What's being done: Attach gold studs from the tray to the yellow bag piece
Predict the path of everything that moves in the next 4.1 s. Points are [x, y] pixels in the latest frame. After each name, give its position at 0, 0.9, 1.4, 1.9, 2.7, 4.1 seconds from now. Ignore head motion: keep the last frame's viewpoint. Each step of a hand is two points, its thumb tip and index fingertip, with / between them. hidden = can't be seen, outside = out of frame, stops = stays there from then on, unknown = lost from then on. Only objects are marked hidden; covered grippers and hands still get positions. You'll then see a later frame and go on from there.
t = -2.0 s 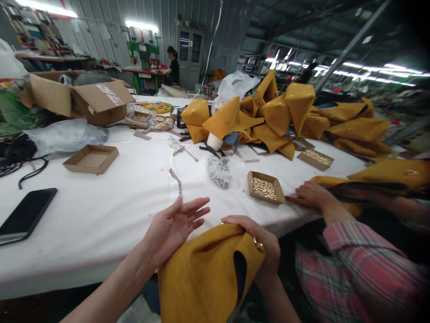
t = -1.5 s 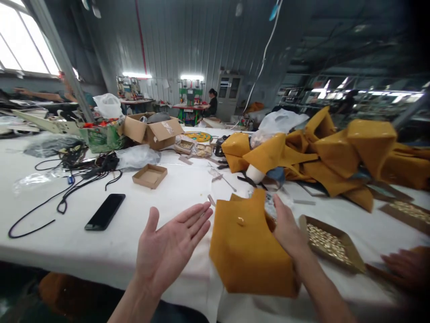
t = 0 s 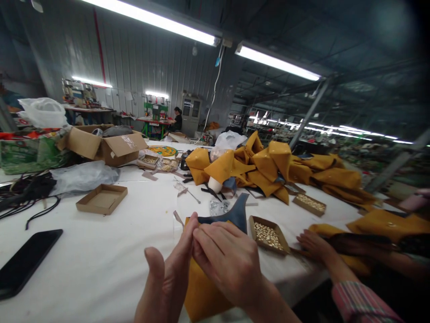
yellow bag piece with blue lining: [208, 274] [208, 274] [208, 274] [208, 274] [208, 274] [237, 254]
left hand: [152, 242]/[195, 222] [146, 233]/[206, 222] [192, 242]/[203, 216] [149, 242]/[211, 224] [159, 225]/[218, 222] [237, 254]/[217, 261]
right hand: [197, 239]/[192, 237] [209, 236]/[203, 232] [202, 242]/[200, 233] [210, 239]/[205, 236] [279, 257]/[276, 273] [231, 296]/[220, 261]

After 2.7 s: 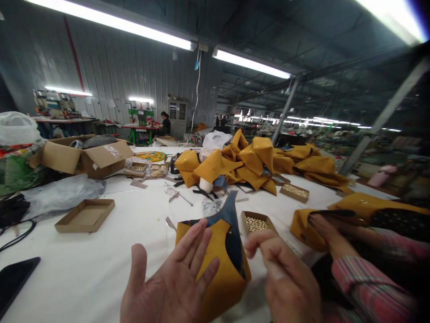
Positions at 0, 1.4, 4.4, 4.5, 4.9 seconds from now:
yellow bag piece with blue lining: [218, 256] [233, 254] [233, 301] [233, 303] [241, 304]
left hand: [145, 238]/[204, 226] [228, 255]/[210, 265] [196, 303]/[214, 283] [196, 303]/[214, 283] [221, 314]/[235, 287]
right hand: [265, 252]/[263, 269] [226, 300]/[211, 265] [247, 285]/[231, 277] [249, 287]/[233, 278] [262, 306]/[246, 297]

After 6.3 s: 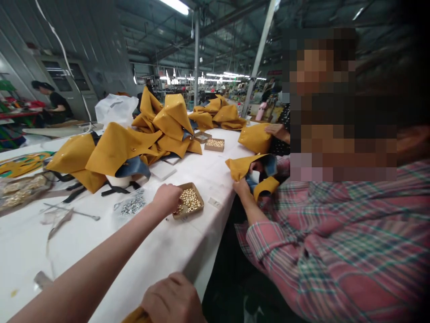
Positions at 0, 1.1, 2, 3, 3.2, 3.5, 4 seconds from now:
yellow bag piece with blue lining: [136, 317] hidden outside outside outside [141, 322] outside
left hand: [181, 202]/[178, 200] [179, 193]/[180, 199] [199, 231]/[201, 216] [182, 197]/[177, 196] [183, 196]/[179, 196] [171, 202]/[170, 215] outside

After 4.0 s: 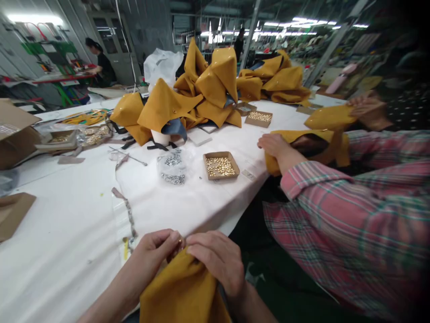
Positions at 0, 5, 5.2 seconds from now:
yellow bag piece with blue lining: [183, 292] [178, 236] [181, 235]
left hand: [182, 235]/[179, 255] [147, 215]/[152, 211] [143, 217]/[153, 213]
right hand: [199, 261]/[188, 255] [174, 206]/[173, 200] [177, 205]/[174, 198]

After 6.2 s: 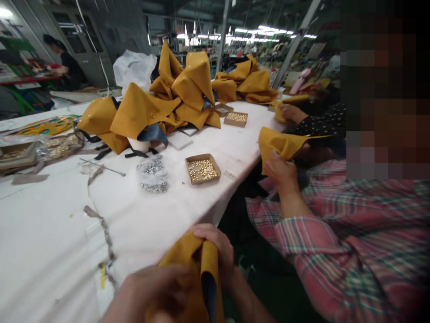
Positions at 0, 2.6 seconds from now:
left hand: [173, 285]/[186, 267] [200, 169]/[202, 171]

